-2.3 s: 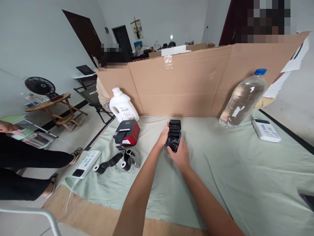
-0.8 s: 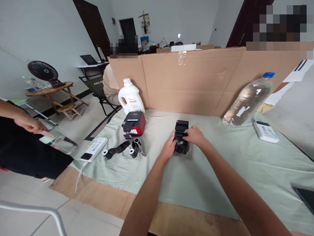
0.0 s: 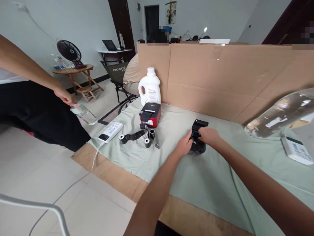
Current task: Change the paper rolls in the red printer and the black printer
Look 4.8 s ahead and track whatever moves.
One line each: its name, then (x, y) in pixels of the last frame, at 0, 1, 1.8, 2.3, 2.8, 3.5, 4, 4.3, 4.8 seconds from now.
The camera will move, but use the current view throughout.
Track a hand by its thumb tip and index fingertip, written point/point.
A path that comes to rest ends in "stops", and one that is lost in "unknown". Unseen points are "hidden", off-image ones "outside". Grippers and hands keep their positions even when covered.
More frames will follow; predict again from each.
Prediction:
black portable printer: (198, 140) hidden (190, 137) (196, 138) (203, 140) stops
black paper roll with white core: (148, 143) (148, 143) (146, 142) (157, 127) (204, 132) (199, 134) stops
black paper roll with white core: hidden (150, 125) (130, 149) stops
right hand: (200, 138)/(200, 135) (145, 130)/(147, 127) (146, 137)/(139, 138) (154, 129)/(155, 126) (206, 132)/(203, 129) (199, 133)/(195, 130) (200, 132)/(197, 129) (199, 134)/(195, 131) (202, 130)/(206, 124)

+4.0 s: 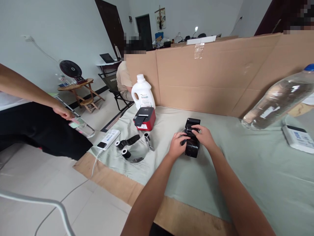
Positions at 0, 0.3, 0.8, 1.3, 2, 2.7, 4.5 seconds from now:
black portable printer: (192, 140) (192, 139) (192, 139) (191, 142) (190, 141) (190, 140) (282, 152)
red printer with black lid: (145, 119) (145, 119) (145, 119) (145, 119) (145, 119) (145, 119) (153, 117)
left hand: (187, 141)/(191, 138) (186, 141)/(191, 138) (187, 141)/(192, 137) (184, 146)/(189, 144) (182, 140)/(185, 134) (177, 137)/(180, 130) (144, 115)/(145, 114)
right hand: (193, 130)/(190, 127) (193, 132)/(190, 130) (195, 128)/(199, 121) (193, 134)/(192, 130) (191, 135)/(194, 130) (184, 136)/(195, 127) (154, 125)/(159, 113)

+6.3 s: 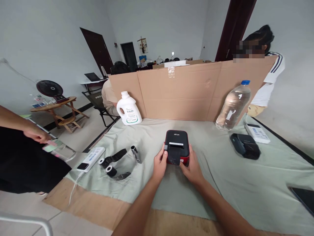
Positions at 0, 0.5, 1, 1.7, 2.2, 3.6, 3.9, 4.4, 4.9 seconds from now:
black paper roll with white core: (104, 163) (104, 163) (104, 163) (104, 163) (104, 163) (104, 163) (103, 152) (174, 135) (177, 141)
right hand: (179, 160)/(189, 144) (179, 160)/(189, 144) (180, 160)/(189, 144) (181, 160)/(185, 145) (178, 139)/(174, 140) (103, 158)/(102, 156) (102, 153)/(102, 152) (174, 137)/(172, 135) (176, 142)/(174, 142)

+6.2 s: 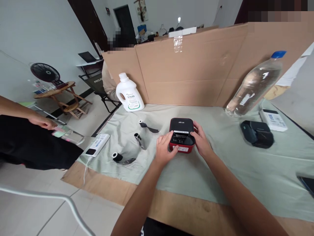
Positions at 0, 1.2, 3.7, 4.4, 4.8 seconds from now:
black portable printer: (257, 134) (257, 134) (257, 134) (201, 127) (184, 132)
red printer with black lid: (182, 135) (181, 135) (132, 116) stops
black paper roll with white core: (142, 124) (142, 123) (130, 151) stops
left hand: (177, 145)/(173, 130) (142, 125)/(144, 120) (129, 115)/(124, 108) (232, 211)/(242, 200) unknown
right hand: (191, 132)/(192, 121) (195, 133)/(192, 126) (162, 123)/(164, 112) (202, 129)/(209, 118) (178, 129)/(182, 121)

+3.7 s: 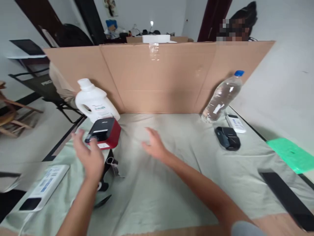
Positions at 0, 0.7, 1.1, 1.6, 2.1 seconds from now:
black portable printer: (227, 138) (183, 140) (167, 147) stops
left hand: (96, 139)/(87, 130) (222, 234)/(228, 215) unknown
right hand: (142, 141)/(143, 127) (184, 142)/(190, 129) (161, 145)/(164, 134) (158, 143)/(163, 130) (158, 145)/(165, 128)

